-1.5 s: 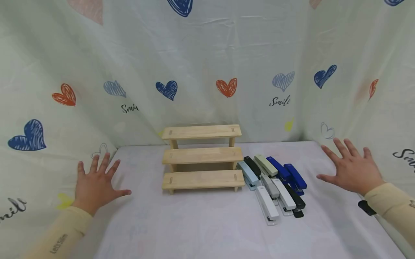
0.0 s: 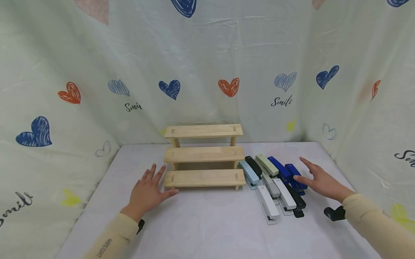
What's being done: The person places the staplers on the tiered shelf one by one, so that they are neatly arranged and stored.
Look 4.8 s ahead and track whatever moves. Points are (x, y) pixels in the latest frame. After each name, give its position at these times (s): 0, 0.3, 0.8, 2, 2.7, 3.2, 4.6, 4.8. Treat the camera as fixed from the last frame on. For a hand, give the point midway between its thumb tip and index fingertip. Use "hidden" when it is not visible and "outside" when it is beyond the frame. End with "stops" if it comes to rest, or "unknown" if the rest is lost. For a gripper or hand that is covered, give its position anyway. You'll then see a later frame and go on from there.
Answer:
blue stapler: (296, 177) (296, 177) (296, 177) (296, 177) (300, 175) (292, 151) (194, 129) (190, 129)
right hand: (298, 169) (296, 172) (296, 175) (295, 178) (300, 175) (294, 149) (190, 123) (185, 123)

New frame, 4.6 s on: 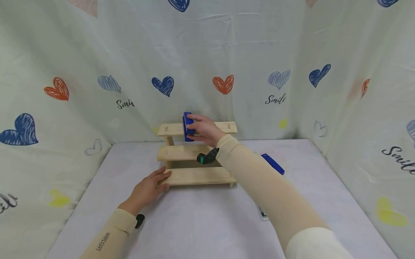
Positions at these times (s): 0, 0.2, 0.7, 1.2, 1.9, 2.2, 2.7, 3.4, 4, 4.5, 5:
blue stapler: (189, 127) (184, 126) (178, 127) stops
right hand: (184, 120) (179, 120) (172, 123) (170, 123) (182, 122) (215, 123) (275, 139) (290, 177) (290, 192) (287, 193) (285, 193)

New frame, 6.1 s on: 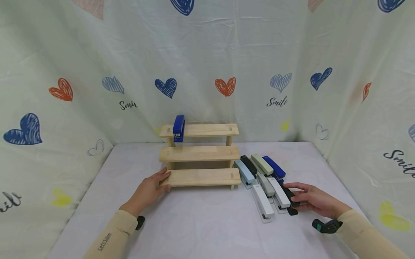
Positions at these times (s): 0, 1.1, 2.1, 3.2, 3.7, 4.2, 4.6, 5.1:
black stapler: (290, 197) (291, 197) (292, 197) (296, 197) (297, 186) (284, 164) (256, 140) (216, 128)
right hand: (286, 195) (289, 195) (289, 195) (296, 193) (298, 181) (285, 160) (258, 136) (216, 121)

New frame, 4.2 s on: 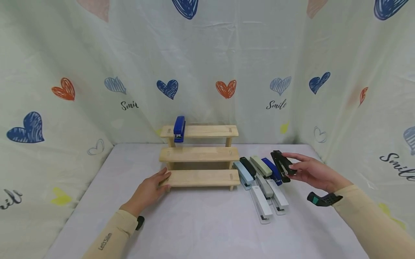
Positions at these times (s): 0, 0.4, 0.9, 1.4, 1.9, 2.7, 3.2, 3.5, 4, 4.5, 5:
black stapler: (283, 165) (256, 142) (216, 129) (203, 131) (201, 131) stops
right hand: (284, 161) (257, 137) (216, 122) (202, 122) (197, 124) (195, 123) (218, 127) (258, 144) (278, 168) (274, 170) (274, 171)

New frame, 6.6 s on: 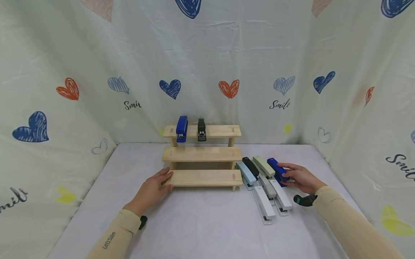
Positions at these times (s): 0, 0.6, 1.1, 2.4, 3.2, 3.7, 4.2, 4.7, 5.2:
blue stapler: (278, 171) (278, 171) (281, 171) (279, 148) (240, 127) (226, 126) stops
right hand: (279, 171) (280, 171) (283, 171) (282, 146) (241, 125) (225, 122) stops

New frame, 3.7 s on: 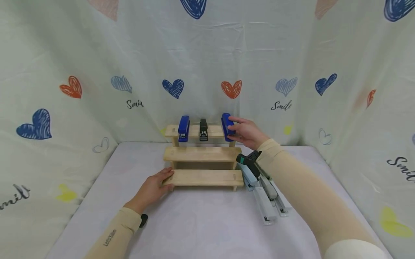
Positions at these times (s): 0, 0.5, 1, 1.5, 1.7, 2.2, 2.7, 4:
right hand: (227, 122) (224, 122) (224, 122) (226, 121) (231, 122) (259, 143) (278, 164) (281, 195)

